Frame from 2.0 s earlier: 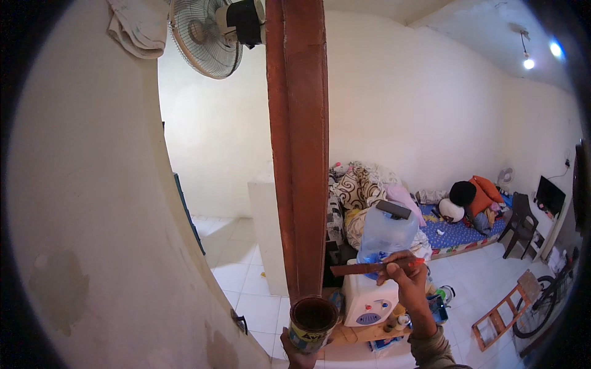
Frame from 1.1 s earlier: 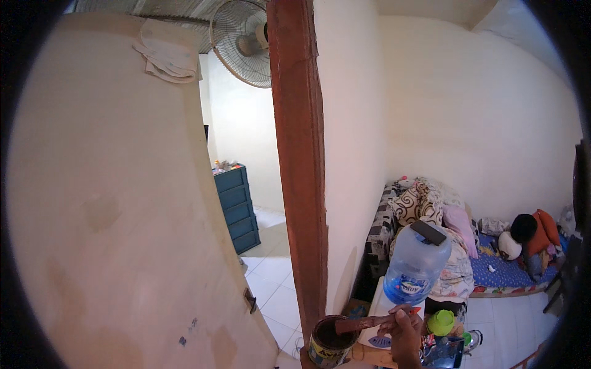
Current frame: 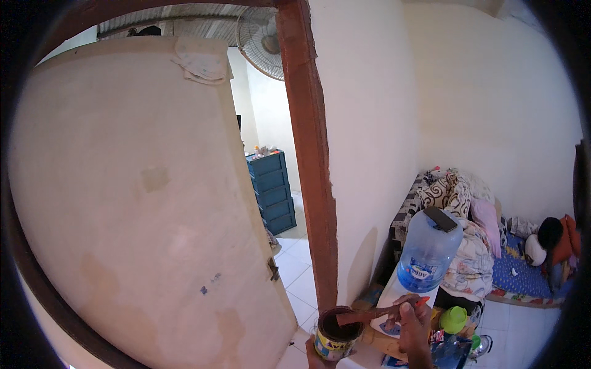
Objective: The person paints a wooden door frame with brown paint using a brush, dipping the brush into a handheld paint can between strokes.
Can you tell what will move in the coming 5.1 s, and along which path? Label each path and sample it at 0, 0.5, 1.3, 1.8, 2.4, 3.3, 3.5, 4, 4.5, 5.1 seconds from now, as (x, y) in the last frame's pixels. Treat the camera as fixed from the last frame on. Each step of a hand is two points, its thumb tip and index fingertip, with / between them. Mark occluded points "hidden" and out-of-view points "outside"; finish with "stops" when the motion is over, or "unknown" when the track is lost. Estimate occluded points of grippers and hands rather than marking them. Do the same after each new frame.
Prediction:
open can of brown paint: (337, 333) (353, 307) (319, 306) (310, 288) (292, 273) (283, 254) (284, 253) (285, 254) (284, 256) (283, 260)
paintbrush with red-tipped handle: (380, 312) (391, 274) (320, 273) (342, 271) (343, 124) (345, 0) outside outside outside outside
left hand: (313, 336)/(334, 327) (323, 312)/(341, 301) (285, 302)/(307, 296) (278, 288)/(299, 281) (274, 285)/(291, 276) (265, 269)/(284, 261) stops
right hand: (406, 304)/(398, 304) (410, 266)/(408, 267) (320, 269)/(326, 268) (363, 259)/(355, 265) (376, 136)/(365, 130) outside outside outside outside (290, 2)/outside

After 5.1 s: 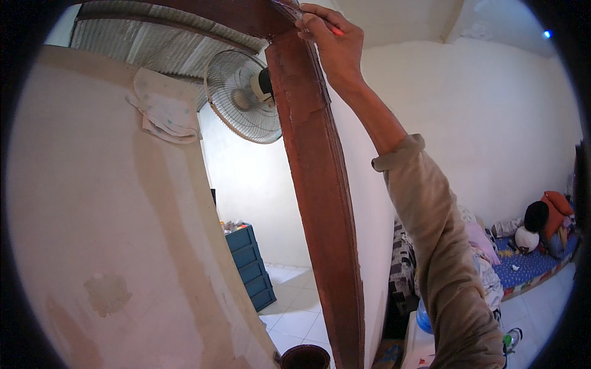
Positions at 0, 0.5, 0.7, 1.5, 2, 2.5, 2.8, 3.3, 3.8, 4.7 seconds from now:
open can of brown paint: (305, 358) (308, 360) (307, 361) (305, 363) (310, 361) (308, 358) (312, 356) (312, 357) outside (334, 366)
paintbrush with red-tipped handle: (307, 18) (322, 26) (347, 36) (322, 27) (317, 25) (319, 18) (320, 14) (323, 7) (351, 34) (336, 339)
right hand: (312, 21)/(308, 14) (329, 28)/(324, 23) (355, 37)/(348, 34) (331, 25)/(328, 21) (327, 23)/(328, 23) (323, 15)/(321, 12) outside (321, 1)/(324, 4) (368, 29)/(365, 32) (335, 344)/(336, 336)

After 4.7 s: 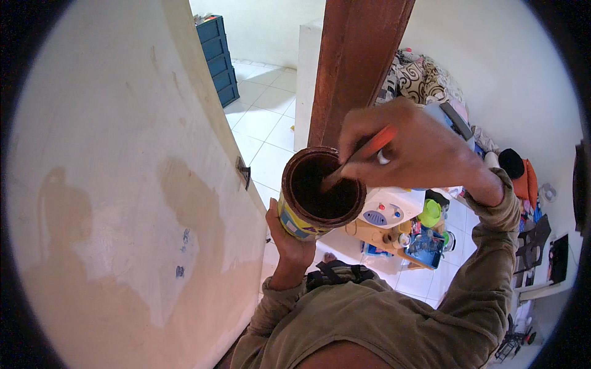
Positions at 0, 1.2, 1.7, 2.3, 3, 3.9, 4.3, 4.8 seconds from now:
open can of brown paint: (319, 194) (307, 180) (287, 184) (282, 183) (283, 174) (279, 178) (273, 180) (277, 185)
paintbrush with red-tipped handle: (356, 160) (381, 153) (473, 25) hidden hidden hidden hidden hidden
left hand: (269, 202)/(296, 185) (272, 192)/(296, 169) (261, 201)/(288, 180) (259, 206)/(289, 181) (263, 205)/(290, 181) (254, 202)/(278, 182) (253, 199)/(270, 187) (255, 200)/(277, 186)
right hand: (353, 169)/(356, 155) (429, 145)/(413, 140) (501, 60)/(493, 43) unknown

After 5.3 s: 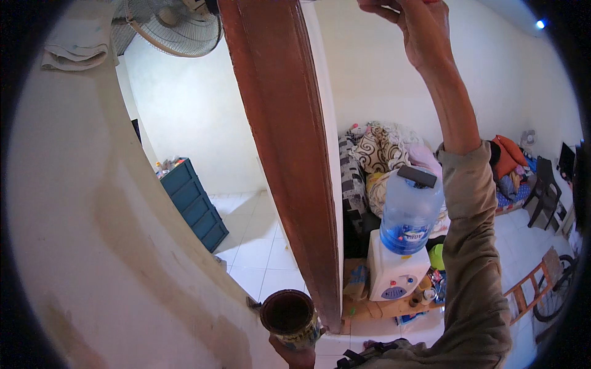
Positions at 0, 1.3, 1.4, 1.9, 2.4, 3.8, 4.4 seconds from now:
open can of brown paint: (290, 319) (297, 326) (300, 326) (303, 325) (308, 330) (311, 353) outside
paintbrush with red-tipped handle: (379, 2) (359, 105) (429, 82) (315, 54) (348, 233) (343, 257) (346, 262)
left hand: (271, 333)/(292, 312) (275, 340)/(293, 319) (276, 340)/(294, 319) (279, 339)/(295, 318) (282, 344)/(297, 324) (285, 367)/(297, 348) outside/(304, 355)
right hand: outside (377, 122)/(368, 103) (370, 91)/(367, 75) (376, 27)/(370, 20) (367, 256)/(355, 245) (351, 270)/(341, 266) (357, 288)/(346, 280)

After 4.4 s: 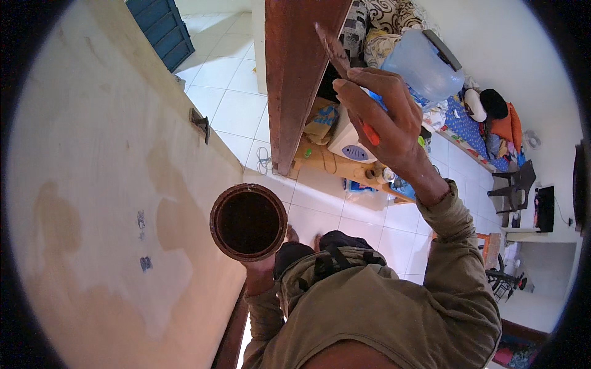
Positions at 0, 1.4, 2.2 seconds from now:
open can of brown paint: (248, 222) (363, 288) (370, 312)
paintbrush with red-tipped handle: (344, 68) (393, 255) (391, 290)
left hand: (223, 232)/(244, 197) (375, 269)/(383, 267) (364, 293)/(378, 287)
right hand: (344, 116)/(337, 94) (404, 253)/(399, 258) (401, 292)/(396, 296)

